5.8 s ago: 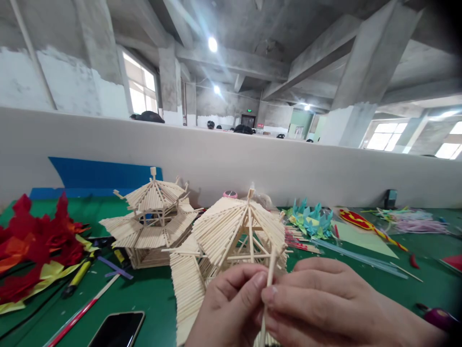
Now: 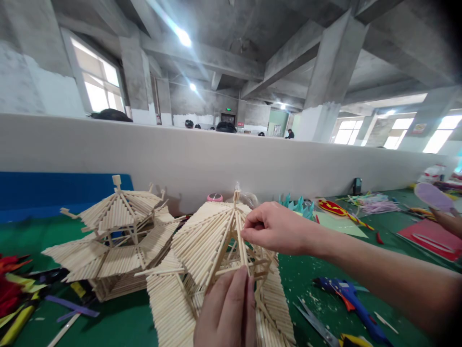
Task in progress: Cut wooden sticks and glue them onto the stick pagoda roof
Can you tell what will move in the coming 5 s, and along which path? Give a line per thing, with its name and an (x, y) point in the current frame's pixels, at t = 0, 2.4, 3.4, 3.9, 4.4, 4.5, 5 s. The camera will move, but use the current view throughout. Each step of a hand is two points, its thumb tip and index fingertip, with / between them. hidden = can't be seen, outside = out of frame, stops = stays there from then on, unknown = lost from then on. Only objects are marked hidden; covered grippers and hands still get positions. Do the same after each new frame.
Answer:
thin wooden stick: (244, 253) (242, 243) (242, 243) (242, 242) (243, 240) (243, 243) (244, 245)
right hand: (251, 236)/(259, 246) (239, 213)/(244, 217) (247, 219)/(236, 221) (246, 217)/(237, 220) stops

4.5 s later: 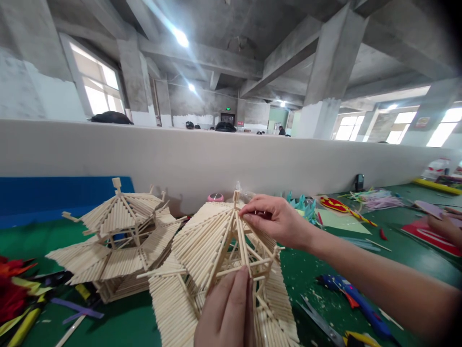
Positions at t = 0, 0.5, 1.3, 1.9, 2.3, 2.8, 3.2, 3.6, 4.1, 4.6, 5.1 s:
left hand: (243, 292)/(243, 271) (241, 291)/(242, 269) (237, 295)/(246, 269) (243, 290)/(246, 264) (241, 294)/(248, 267) stops
right hand: (247, 218)/(237, 219) (249, 217)/(238, 217) (248, 220)/(237, 218) (246, 209)/(242, 215) (238, 212)/(244, 214) (239, 213)/(244, 214) (241, 215)/(244, 213) (241, 216)/(247, 217) stops

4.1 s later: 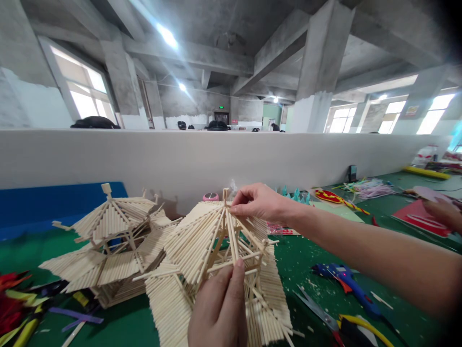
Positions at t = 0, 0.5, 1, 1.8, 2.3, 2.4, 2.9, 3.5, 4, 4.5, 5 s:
left hand: (229, 288)/(240, 263) (236, 288)/(237, 264) (238, 287)/(240, 263) (240, 292)/(243, 264) (237, 294)/(240, 268) (239, 297)/(241, 269) (236, 291)/(242, 267) (235, 295)/(242, 267) (236, 298)/(243, 268) (232, 296)/(239, 269) (238, 298)/(242, 269)
right hand: (231, 213)/(235, 215) (231, 214)/(235, 214) (232, 214)/(236, 213) (231, 212)/(236, 213) (235, 219)/(224, 220) (234, 218)/(224, 219) (236, 218)/(226, 219) (237, 218)/(227, 219) (237, 218)/(227, 221) (236, 213)/(229, 209) (229, 211)/(233, 215)

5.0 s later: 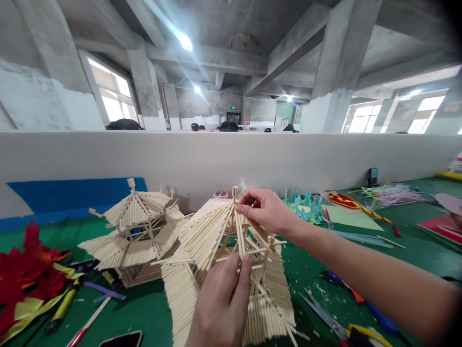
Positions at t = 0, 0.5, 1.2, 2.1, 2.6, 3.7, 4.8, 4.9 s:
left hand: (243, 288)/(248, 262) (244, 285)/(250, 258) (241, 283)/(249, 262) (240, 284)/(249, 263) (242, 282)/(247, 262) (243, 269)/(247, 257) (242, 274)/(249, 259) (243, 275)/(250, 259)

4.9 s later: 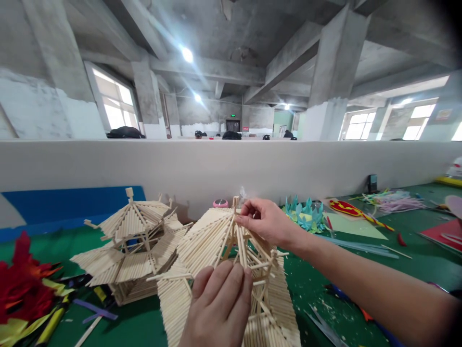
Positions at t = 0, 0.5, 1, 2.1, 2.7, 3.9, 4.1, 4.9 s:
thin wooden stick: (243, 246) (243, 248) (243, 248) hidden hidden hidden (243, 264) (243, 263)
right hand: (235, 219)/(244, 221) (236, 220)/(243, 222) (236, 221)/(243, 222) (243, 254)/(256, 258) (243, 256)/(258, 259) (242, 254)/(255, 255) (243, 244)/(253, 249) (241, 245)/(253, 247)

